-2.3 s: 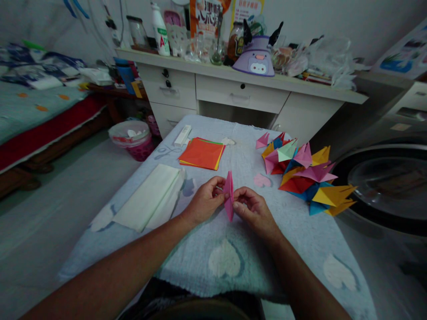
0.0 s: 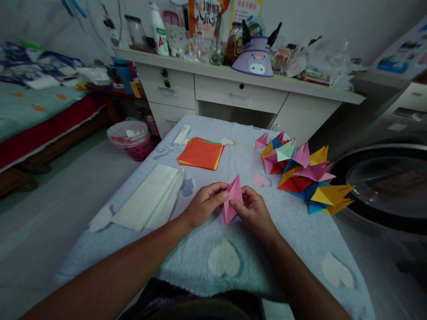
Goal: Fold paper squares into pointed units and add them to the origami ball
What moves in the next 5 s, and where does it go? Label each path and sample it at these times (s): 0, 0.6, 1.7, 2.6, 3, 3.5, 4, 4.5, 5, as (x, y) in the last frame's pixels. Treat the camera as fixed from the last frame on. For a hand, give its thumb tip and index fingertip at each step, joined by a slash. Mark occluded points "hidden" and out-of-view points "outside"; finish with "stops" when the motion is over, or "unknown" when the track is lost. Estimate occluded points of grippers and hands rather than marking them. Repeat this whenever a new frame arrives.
left hand: (230, 195)/(235, 193) (228, 202)/(229, 199) (227, 202)/(230, 203) (225, 196)/(226, 185) (226, 201)/(229, 199) (229, 209)/(233, 207) (228, 210)/(233, 209) (228, 209)/(231, 209) (228, 203)/(233, 203)
right hand: (230, 202)/(235, 200) (233, 202)/(235, 201) (236, 206)/(237, 206) (235, 197)/(239, 189) (236, 201)/(237, 193) (238, 203)/(229, 193) (236, 203)/(230, 186) (237, 199)/(235, 181) (231, 202)/(241, 180)

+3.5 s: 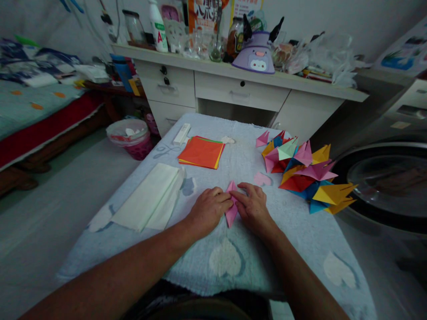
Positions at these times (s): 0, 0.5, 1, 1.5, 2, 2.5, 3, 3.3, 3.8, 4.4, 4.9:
left hand: (230, 209)/(233, 206) (228, 210)/(234, 208) (229, 208)/(232, 209) (229, 202)/(234, 202) (229, 204)/(233, 201) (228, 201)/(233, 201) (224, 202)/(234, 202) (219, 206)/(233, 203) (225, 202)/(230, 205) (227, 197)/(224, 199) (226, 196)/(234, 192)
right hand: (239, 202)/(230, 193) (237, 203)/(230, 185) (238, 198)/(236, 180) (231, 201)/(241, 179) (225, 220)/(238, 180) (224, 217)/(240, 178) (230, 213)/(242, 179) (242, 212)/(236, 195) (239, 205)/(235, 203) (239, 195)/(238, 198) (236, 197)/(238, 197)

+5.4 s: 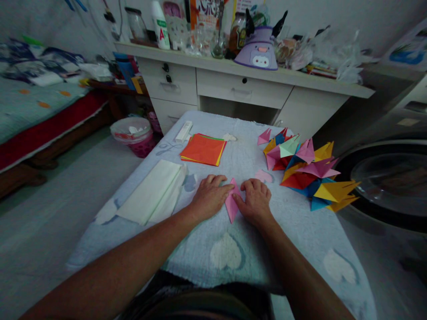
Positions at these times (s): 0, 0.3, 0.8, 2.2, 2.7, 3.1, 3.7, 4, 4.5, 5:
folded pink origami paper: (232, 200) (233, 200) (232, 200) (231, 194) (228, 191) (230, 194) (233, 196) (231, 194) (231, 189) (230, 189)
left hand: (227, 194)/(235, 187) (226, 194)/(234, 188) (227, 194)/(235, 187) (240, 207)/(233, 191) (226, 194)/(229, 185) (226, 191)/(228, 185) (225, 192)/(234, 191) (219, 200)/(230, 195) (228, 196)/(223, 197) (225, 195)/(232, 192)
right hand: (235, 194)/(241, 189) (242, 195)/(244, 188) (237, 196)/(240, 195) (238, 193)/(237, 197) (240, 191)/(236, 197) (247, 195)/(242, 188) (244, 198)/(235, 196) (240, 200)/(232, 199) (236, 193)/(238, 195) (232, 195)/(236, 194)

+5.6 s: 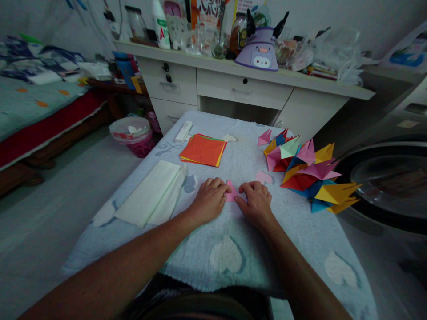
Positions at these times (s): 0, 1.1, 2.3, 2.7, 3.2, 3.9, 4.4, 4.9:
folded pink origami paper: (230, 191) (232, 201) (230, 208) stops
left hand: (224, 197)/(231, 193) (230, 198)/(226, 201) (230, 199)/(232, 202) (232, 199)/(232, 204) (235, 200)/(235, 204) stops
right hand: (237, 197)/(239, 192) (237, 197)/(236, 196) (236, 200)/(237, 201) (238, 201)/(238, 204) stops

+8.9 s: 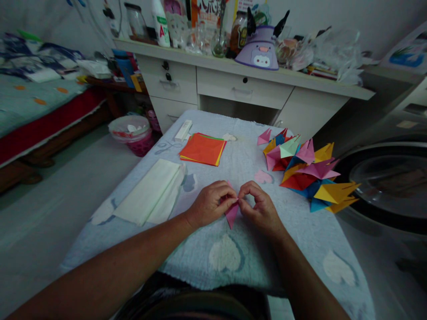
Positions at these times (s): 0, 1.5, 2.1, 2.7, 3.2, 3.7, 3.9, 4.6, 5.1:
folded pink origami paper: (232, 210) (231, 210) (231, 211) (232, 210) (232, 209) (233, 201) (232, 198) (233, 200) (235, 203)
left hand: (235, 200)/(236, 202) (235, 200)/(235, 204) (235, 198)/(234, 201) (234, 200)/(234, 202) (235, 199)/(233, 203) (235, 193)/(233, 192) (234, 191)/(231, 191) (231, 195)/(236, 199) (231, 200)/(234, 187)
right hand: (240, 200)/(240, 201) (240, 200)/(239, 201) (240, 198)/(239, 200) (240, 197)/(241, 200) (240, 195)/(242, 200) (250, 189)/(246, 186) (250, 191)/(248, 196) (238, 195)/(233, 183) (241, 199)/(231, 196)

